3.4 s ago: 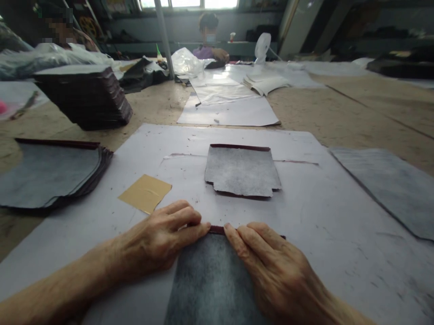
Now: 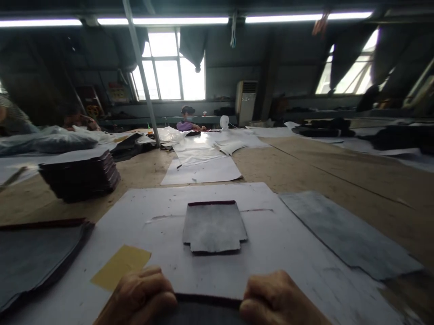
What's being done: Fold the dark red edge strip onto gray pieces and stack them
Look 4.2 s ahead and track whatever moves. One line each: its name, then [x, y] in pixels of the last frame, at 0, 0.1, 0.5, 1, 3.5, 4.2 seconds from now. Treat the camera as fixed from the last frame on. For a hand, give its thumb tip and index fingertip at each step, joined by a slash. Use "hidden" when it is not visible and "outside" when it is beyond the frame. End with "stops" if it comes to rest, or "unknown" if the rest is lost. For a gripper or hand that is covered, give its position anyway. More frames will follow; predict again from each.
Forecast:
gray notched piece with dark red edge: [207, 311] [208, 310] [239, 254] [215, 230] stops
gray notched piece with dark red edge: [342, 233] [342, 233] [342, 233] [342, 233] [404, 266] [408, 274]
left hand: [173, 294]/[165, 307] [173, 297]/[163, 310] [183, 210]/[179, 219] [193, 203]/[192, 207] [312, 316]/[341, 314] [361, 304]/[379, 298]
right hand: [247, 300]/[251, 315] [252, 301]/[255, 315] [263, 213]/[274, 229] [230, 200]/[236, 205] outside/[404, 323] [415, 322]/[400, 318]

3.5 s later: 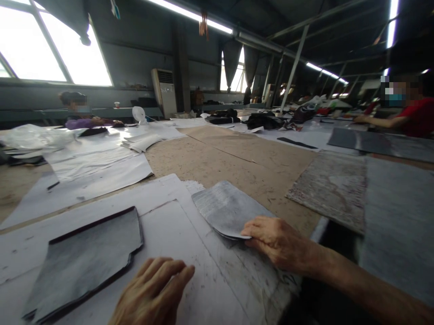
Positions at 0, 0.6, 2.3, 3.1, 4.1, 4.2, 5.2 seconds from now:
gray notched piece with dark red edge: [229, 209] [231, 213] outside outside outside outside outside
left hand: [177, 289]/[198, 271] [219, 247]/[229, 235] outside [112, 322]/[129, 304] outside/[136, 309] outside/[136, 307] outside
right hand: [250, 239]/[241, 242] [243, 239]/[240, 240] outside outside outside outside outside/[118, 323]

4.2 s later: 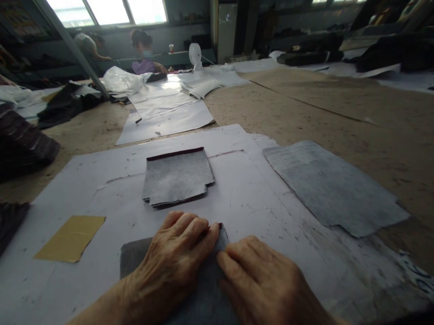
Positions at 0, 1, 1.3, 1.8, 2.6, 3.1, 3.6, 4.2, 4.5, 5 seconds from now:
gray notched piece with dark red edge: [186, 284] [189, 289] [187, 291] [175, 295] [157, 296] [152, 295] [154, 292] [158, 284] [152, 281] [158, 279]
left hand: [208, 241]/[222, 229] [180, 243]/[198, 230] [181, 243]/[198, 230] [177, 244]/[194, 233] [153, 254]/[173, 242] [125, 254]/[148, 243] [131, 257]/[150, 249] [115, 255]/[137, 247] [99, 253]/[126, 246] [103, 281]/[126, 284]
right hand: [234, 268]/[219, 264] [236, 251]/[210, 234] [242, 238]/[216, 232] [207, 246]/[191, 239] [181, 253]/[173, 240] [177, 253]/[164, 239] [152, 256]/[150, 250] [159, 253]/[143, 243] [157, 255]/[139, 246] [155, 249]/[131, 245]

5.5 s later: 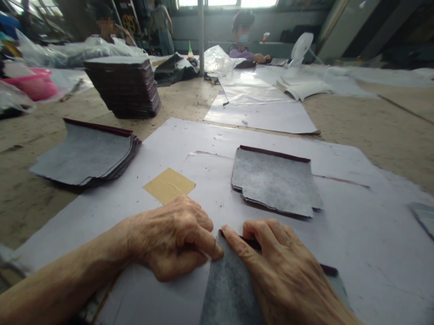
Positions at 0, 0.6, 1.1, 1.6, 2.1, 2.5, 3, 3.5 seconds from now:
gray notched piece with dark red edge: [261, 293] [266, 304] [269, 281] [243, 250] [250, 261] [273, 267] [300, 209] [267, 188]
left hand: [201, 251]/[215, 265] [201, 253]/[217, 265] [240, 246]/[249, 239] [244, 242]/[231, 247] [234, 223]/[223, 229] [230, 217]/[221, 223] [265, 140]/[242, 154] [246, 146]/[239, 151]
right hand: [256, 257]/[227, 233] [266, 253]/[234, 230] [264, 248]/[260, 257] [257, 239]/[256, 254] [274, 242]/[284, 262] [344, 263]/[368, 301] [371, 164]/[378, 187] [306, 161]/[308, 165]

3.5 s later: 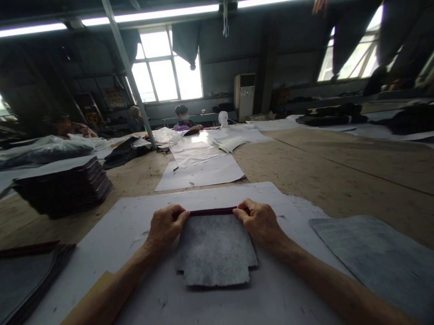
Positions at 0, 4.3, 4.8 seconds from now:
gray notched piece with dark red edge: [376, 257] [410, 272] outside
right hand: [236, 208]/[240, 211] outside outside

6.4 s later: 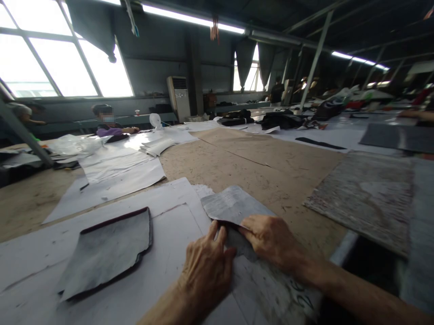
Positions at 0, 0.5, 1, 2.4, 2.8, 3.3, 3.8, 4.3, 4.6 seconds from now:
gray notched piece with dark red edge: [235, 208] [217, 242] [181, 312] outside outside outside outside outside outside
left hand: [228, 248]/[230, 230] [230, 253]/[228, 232] [160, 312]/outside [124, 321]/[148, 306] [125, 319]/[154, 299] [130, 324]/[156, 300] [127, 324]/[154, 298] outside/[123, 321] outside/[126, 319]

